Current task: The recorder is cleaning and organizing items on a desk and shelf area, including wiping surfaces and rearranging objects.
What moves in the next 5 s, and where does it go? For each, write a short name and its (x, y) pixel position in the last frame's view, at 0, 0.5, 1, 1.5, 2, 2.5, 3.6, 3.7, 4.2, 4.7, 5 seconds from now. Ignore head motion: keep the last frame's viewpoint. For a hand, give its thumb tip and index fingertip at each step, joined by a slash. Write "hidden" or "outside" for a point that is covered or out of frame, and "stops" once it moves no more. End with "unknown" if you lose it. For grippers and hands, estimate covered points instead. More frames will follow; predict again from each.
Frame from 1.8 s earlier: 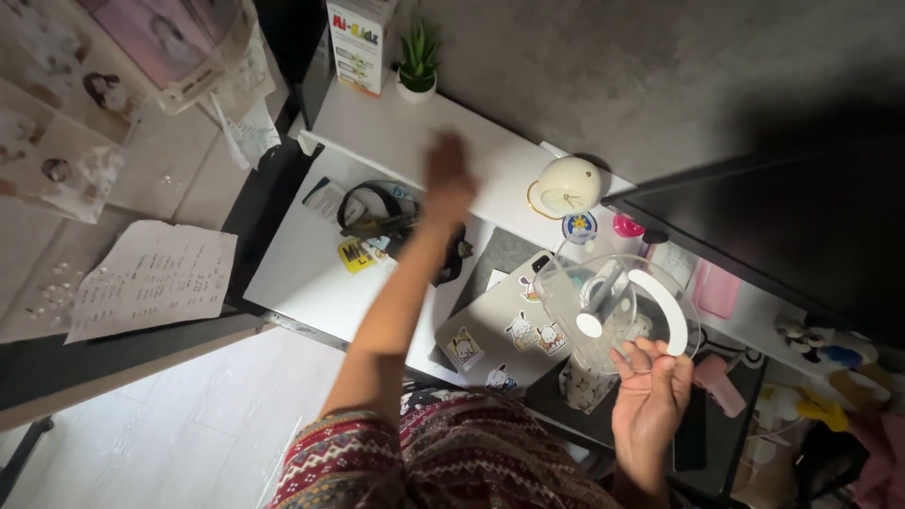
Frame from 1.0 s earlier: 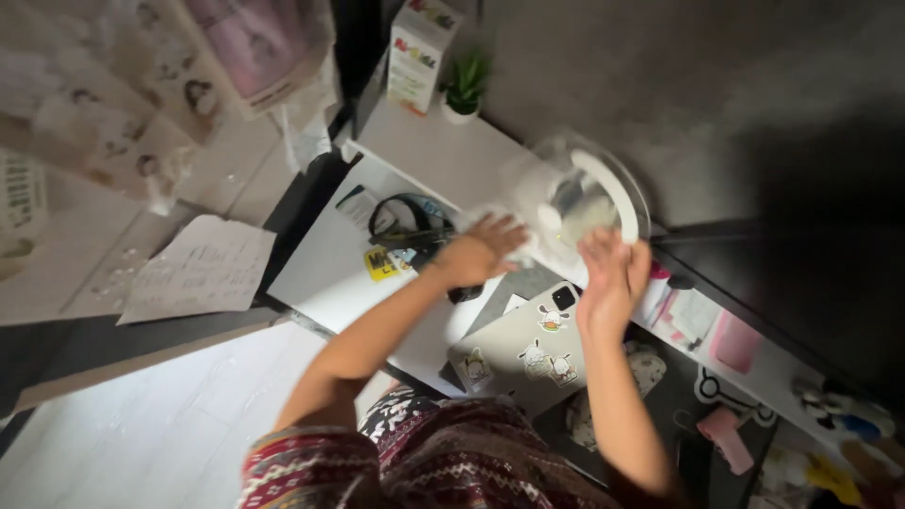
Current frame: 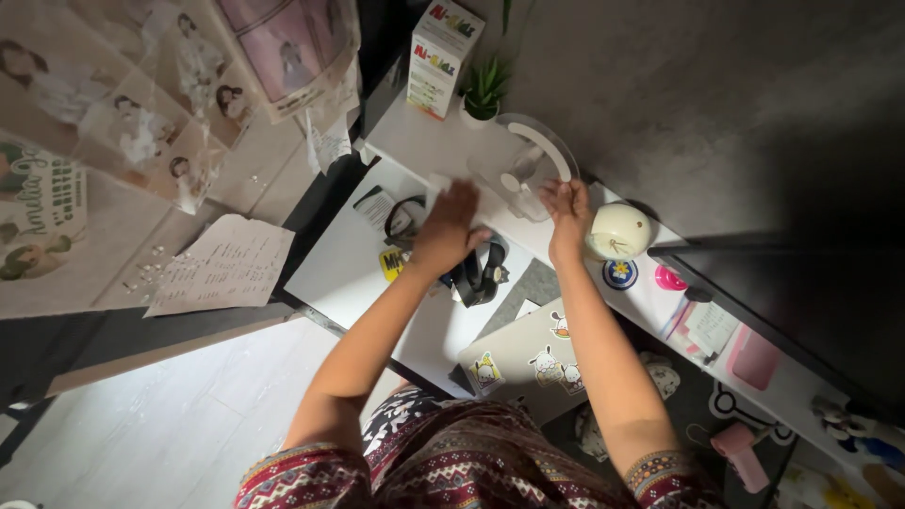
clear plastic container with white handle: (526, 168) (543, 162) (552, 153) (553, 151) (566, 152) (539, 151) (498, 162) stops
white cleaning wipe: (444, 185) (471, 202) (497, 219) (522, 235) (531, 241) (539, 248) (455, 310) (456, 310) (556, 364) outside outside
cream round alarm clock: (619, 230) (619, 230) (619, 230) (619, 230) (619, 230) (619, 230) (598, 244) (597, 242) (607, 442) outside outside
left hand: (483, 226)/(465, 182) (497, 203)/(477, 159) (398, 154)/(400, 130) (489, 239)/(502, 215) (470, 161)/(443, 127) (528, 272)/(546, 254) (442, 300)/(454, 286) (441, 301)/(454, 286) (548, 392)/(550, 345) outside outside
right hand: (564, 185)/(560, 181) (582, 187)/(579, 184) (595, 183)/(591, 179) (600, 182)/(594, 178) (614, 183)/(610, 178) (585, 179)/(581, 177) (578, 250)/(606, 196) (579, 253)/(601, 197) (561, 411)/(582, 317) outside/(570, 486) outside

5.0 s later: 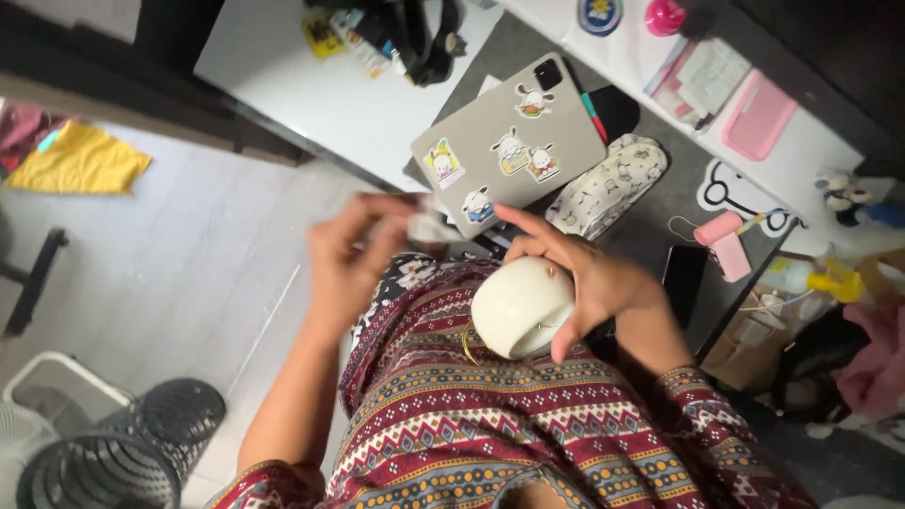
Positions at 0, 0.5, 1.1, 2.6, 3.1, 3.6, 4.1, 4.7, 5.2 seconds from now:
white cleaning wipe: (431, 222) (526, 289) (531, 328) (555, 220) (582, 368) (653, 264) (654, 254) (598, 205) (438, 203)
cream round alarm clock: (522, 307) (498, 352) (498, 396) hidden hidden hidden hidden hidden (576, 468)
left hand: (410, 226)/(416, 220) (495, 295)/(512, 275) (512, 396)/(518, 319) (613, 353)/(599, 261) (536, 364)/(561, 364) (614, 361)/(640, 295) (620, 366)/(649, 292) (554, 269)/(589, 179) (455, 168)/(499, 167)
right hand: (568, 364)/(502, 213) (568, 342)/(541, 280) (573, 335)/(529, 237) (567, 269)/(641, 213) (555, 264)/(737, 218) (585, 288)/(696, 236) (545, 288)/(721, 241) (521, 290)/(696, 245) (549, 266)/(585, 136)

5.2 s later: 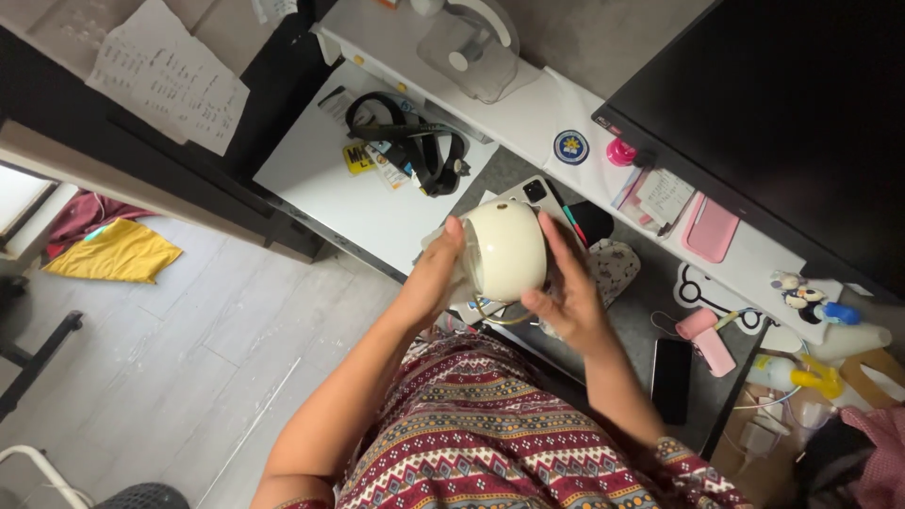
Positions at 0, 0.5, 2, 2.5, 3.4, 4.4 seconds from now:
white cleaning wipe: (441, 254) (474, 183) (478, 239) (461, 252) (558, 211) (445, 237)
cream round alarm clock: (503, 250) (515, 255) (565, 210) (579, 224) (544, 259) (498, 239)
left hand: (456, 223)/(493, 230) (462, 192)/(471, 194) (484, 239)/(477, 223) (460, 257)/(459, 247) (568, 282)/(581, 224) (475, 256)/(475, 226)
right hand: (531, 298)/(559, 203) (545, 284)/(531, 200) (630, 236)/(557, 177) (635, 246)/(576, 193) (567, 284)/(536, 210) (517, 279)/(529, 209)

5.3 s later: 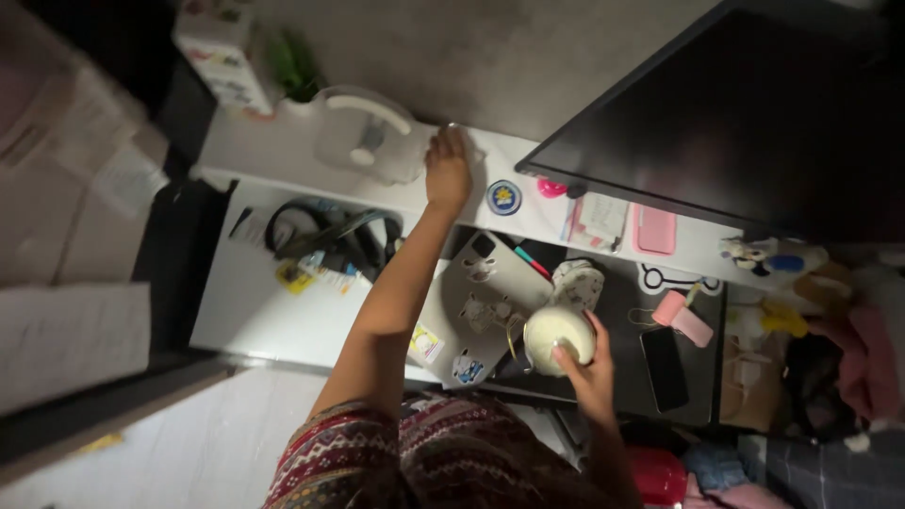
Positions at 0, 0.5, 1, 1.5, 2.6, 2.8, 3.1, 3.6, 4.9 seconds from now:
white cleaning wipe: (455, 137) (474, 189) (471, 145) (475, 181) (218, 210) (308, 231) (431, 260) (504, 177) (532, 201)
cream round alarm clock: (557, 339) (560, 331) (564, 326) (564, 302) (446, 175) (449, 173) (460, 161) stops
stack of round blue badges: (503, 197) (503, 197) (503, 197) (503, 197) hidden hidden (486, 228) hidden (588, 353)
left hand: (462, 160)/(452, 128) (470, 195)/(486, 179) (478, 163)/(483, 153) (459, 200)/(474, 187) (263, 218)/(265, 202) (275, 219)/(272, 207) (421, 266)/(424, 250) (502, 204)/(507, 184) (536, 233)/(536, 207)
right hand: (555, 347)/(583, 311) (557, 342)/(585, 308) (560, 341)/(591, 305) (555, 318)/(593, 282) (439, 191)/(468, 139) (439, 195)/(474, 138) (463, 244)/(485, 204) (540, 287)/(537, 269) (592, 358)/(592, 345)

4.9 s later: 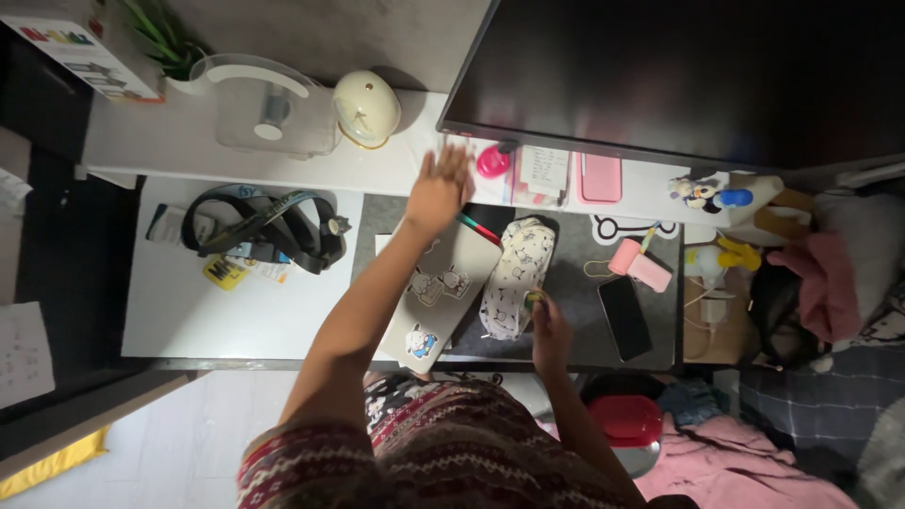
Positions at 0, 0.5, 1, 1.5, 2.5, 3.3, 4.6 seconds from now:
white cleaning wipe: (460, 150) (447, 158) (433, 167) (379, 255) (398, 255) (386, 268) (470, 167)
stack of round blue badges: (533, 300) (517, 278) (474, 208) (421, 173) (409, 201) (397, 133) (397, 133)
small bright pink jar: (492, 161) (492, 161) (492, 161) (492, 161) (492, 161) (492, 161) (525, 207)
left hand: (467, 184)/(465, 156) (477, 125)/(467, 105) (433, 196)/(438, 171) (373, 265)/(374, 254) (395, 249)/(387, 241) (380, 266)/(372, 262) (469, 191)/(480, 168)
right hand: (537, 304)/(538, 291) (526, 275)/(520, 266) (477, 206)/(476, 197) (438, 186)/(425, 155) (421, 204)/(419, 195) (400, 198)/(411, 172) (510, 214)/(536, 186)

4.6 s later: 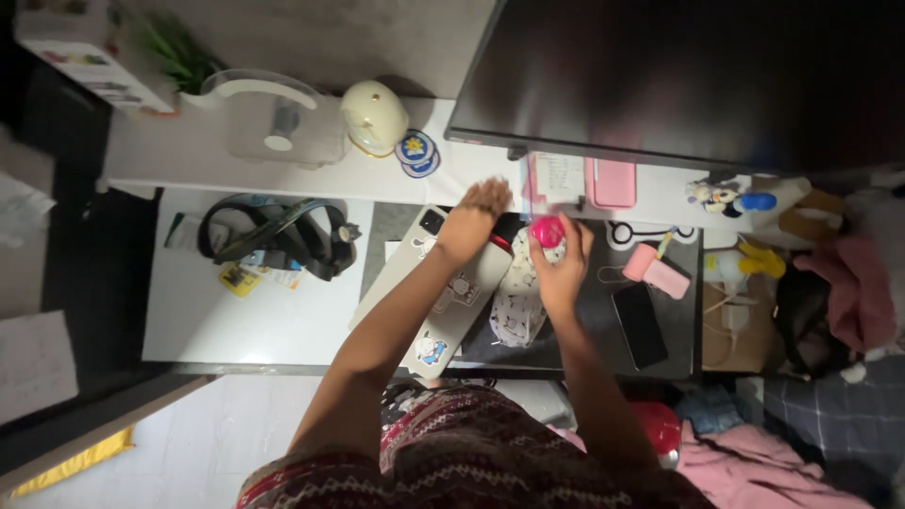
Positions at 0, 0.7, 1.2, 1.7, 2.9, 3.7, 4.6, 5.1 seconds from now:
white cleaning wipe: (492, 188) (278, 343) (231, 334) hidden hidden hidden outside hidden
cream round alarm clock: (375, 116) (375, 116) (347, 134) (373, 123) stops
stack of round blue badges: (416, 153) (388, 168) (406, 161) stops
small bright pink jar: (547, 230) (476, 172) stops
bunch of lanyards with ID cards: (274, 240) (274, 240) (274, 240) (274, 240) (280, 231) (253, 254) (279, 353) (213, 316)
left hand: (490, 213)/(502, 190) (280, 338)/(274, 334) (226, 337)/(220, 330) (154, 127)/(142, 108) (173, 241)/(173, 224) (245, 343)/(189, 316) outside unknown
right hand: (531, 240)/(560, 214) (368, 191)/(385, 150) (336, 162)/(326, 99) (294, 98)/(283, 68) (269, 280)/(259, 244) (249, 290)/(244, 279) (320, 486)/(298, 449) (318, 482)/outside

